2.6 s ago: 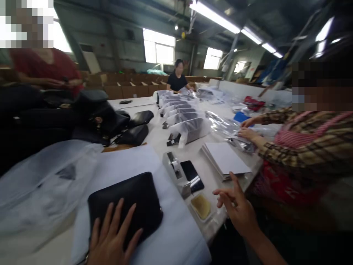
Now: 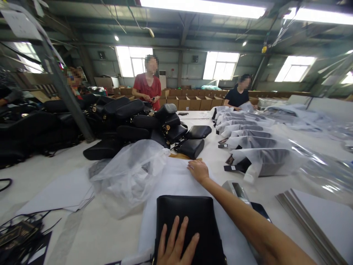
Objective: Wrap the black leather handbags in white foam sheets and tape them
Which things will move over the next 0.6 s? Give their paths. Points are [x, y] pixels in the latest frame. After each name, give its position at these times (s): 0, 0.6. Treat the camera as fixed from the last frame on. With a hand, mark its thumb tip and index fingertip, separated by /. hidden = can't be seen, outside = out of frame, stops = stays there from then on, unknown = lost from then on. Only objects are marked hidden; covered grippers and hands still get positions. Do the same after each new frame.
white foam sheet: [185, 202] [192, 181]
left hand: [192, 250]/[197, 234] [175, 185]/[184, 180]
right hand: [189, 166]/[188, 166] [205, 199]/[199, 197]

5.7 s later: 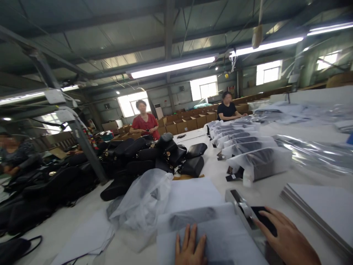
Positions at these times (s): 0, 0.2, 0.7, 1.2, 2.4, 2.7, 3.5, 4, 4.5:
white foam sheet: [201, 232] [203, 242] [201, 244] [200, 245] [201, 247] [201, 244] [201, 247] [199, 244] [196, 243]
strip of clear tape: hidden hidden [265, 233] [270, 252] [206, 212] hidden hidden hidden hidden
strip of clear tape: hidden hidden hidden hidden hidden hidden [266, 245] [283, 255] [190, 231]
left hand: [193, 251]/[203, 234] [195, 250]/[204, 234] [199, 251]/[203, 234] [199, 251]/[203, 234] [199, 251]/[204, 233] [200, 252]/[203, 233] [201, 253]/[204, 233] [196, 247]/[200, 229] [179, 230]/[181, 209]
right hand: [254, 218]/[255, 210] [259, 226]/[259, 230] [265, 229]/[265, 233] [274, 249]/[275, 260] [208, 217]/[214, 208] [240, 203]/[241, 199] [276, 253]/[274, 252] [293, 257]/[285, 253] [195, 235]/[200, 235]

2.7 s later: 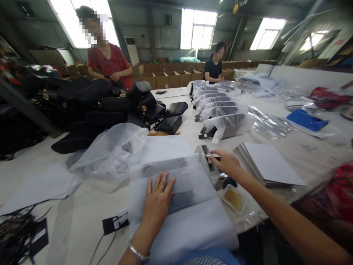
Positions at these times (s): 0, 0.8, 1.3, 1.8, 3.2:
strip of clear tape: hidden [221, 183] [228, 187] [163, 179] hidden
left hand: [169, 190]/[175, 178] [170, 191]/[175, 179] [167, 188]/[172, 176] [152, 178]/[156, 162] [171, 174]/[169, 160]
right hand: [210, 157]/[210, 154] [228, 188]/[224, 187] [235, 188]/[230, 186] [168, 182]/[172, 181] [180, 209]/[172, 190]

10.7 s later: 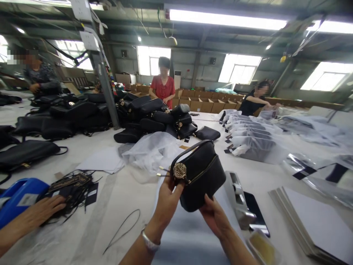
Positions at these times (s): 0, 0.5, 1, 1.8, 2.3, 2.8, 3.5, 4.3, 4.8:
black leather handbag with gold charm: [199, 175] [201, 223] [200, 226] hidden hidden hidden [207, 231] stops
small black tag: hidden hidden hidden hidden hidden [72, 176] [182, 260] [181, 248] [172, 224]
left hand: [184, 180]/[177, 164] [177, 220]/[177, 203] [167, 228]/[169, 215] [95, 198]/[95, 195] [94, 186]/[90, 183] [83, 175]/[78, 164] [174, 261]/[177, 258] [162, 228]/[159, 213] [170, 227]/[168, 216]
right hand: [206, 191]/[202, 182] outside [189, 224]/[187, 210] unknown

